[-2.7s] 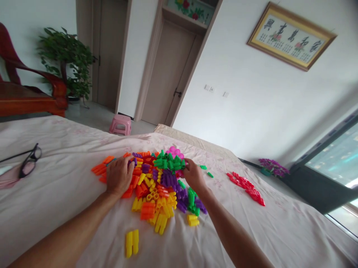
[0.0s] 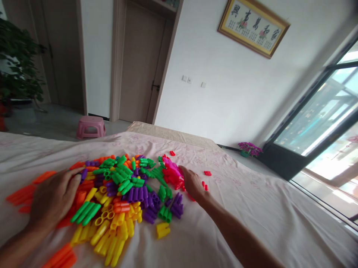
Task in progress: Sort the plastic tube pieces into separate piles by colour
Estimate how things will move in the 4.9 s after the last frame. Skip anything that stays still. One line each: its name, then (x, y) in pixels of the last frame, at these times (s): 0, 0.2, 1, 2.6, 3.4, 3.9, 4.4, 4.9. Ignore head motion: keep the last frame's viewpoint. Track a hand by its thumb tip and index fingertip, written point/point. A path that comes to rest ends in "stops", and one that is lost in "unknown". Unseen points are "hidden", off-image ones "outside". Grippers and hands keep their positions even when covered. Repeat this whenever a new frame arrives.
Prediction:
pink paw-shaped plastic scoop: (172, 171) (195, 161) (165, 174) (209, 161) (171, 154) (148, 159) (166, 164) (147, 168)
bunch of red plastic tube pieces: (175, 179) (172, 181) (162, 177) hidden hidden hidden hidden hidden
left hand: (78, 178)/(82, 172) (78, 176)/(81, 170) (101, 227)/(116, 201) (94, 206)/(106, 184) (93, 207)/(107, 183) (92, 208)/(106, 184) (41, 194)/(45, 179) (72, 190)/(80, 183)
right hand: (186, 175)/(180, 166) (205, 172)/(203, 166) (175, 187)/(173, 180) (211, 168)/(214, 165) (177, 159)/(176, 156) (156, 168)/(155, 165) (171, 169)/(171, 167) (152, 180)/(151, 178)

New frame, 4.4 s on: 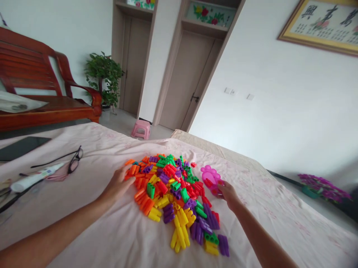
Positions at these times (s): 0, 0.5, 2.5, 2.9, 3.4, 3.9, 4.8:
pink paw-shaped plastic scoop: (211, 178) (194, 177) (190, 163) (186, 168) (183, 163) (238, 213) (200, 192)
heap of multicoloured plastic tube pieces: (175, 192) (175, 194) (168, 195) (170, 197) (170, 203) (170, 208) (173, 202)
left hand: (134, 176)/(135, 166) (158, 180)/(156, 176) (166, 154)/(167, 154) (173, 154)/(177, 156) (167, 164)/(170, 167) (140, 238)/(157, 204) (170, 205)/(180, 191)
right hand: (216, 185)/(215, 183) (200, 190)/(198, 187) (195, 168)/(194, 163) (186, 175)/(183, 169) (195, 173)/(192, 163) (250, 224)/(248, 216) (196, 204)/(192, 195)

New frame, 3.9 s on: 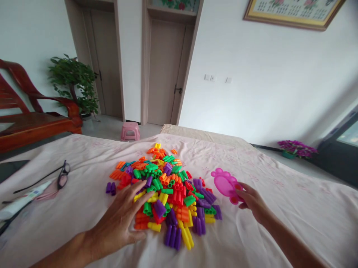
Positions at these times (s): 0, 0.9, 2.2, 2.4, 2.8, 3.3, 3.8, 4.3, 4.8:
pink paw-shaped plastic scoop: (225, 184) (191, 174) (185, 165) (186, 167) (184, 164) (191, 160) (203, 187) (190, 183) (189, 161)
left hand: (143, 224)/(152, 192) (165, 191)/(172, 177) (148, 189)/(144, 162) unknown
right hand: (235, 189)/(234, 183) (188, 185)/(184, 178) (190, 173)/(189, 169) (189, 172)/(187, 168) (185, 168)/(182, 163) (199, 166)/(198, 159) (211, 192)/(208, 184) (198, 188)/(195, 181) (196, 167)/(197, 161)

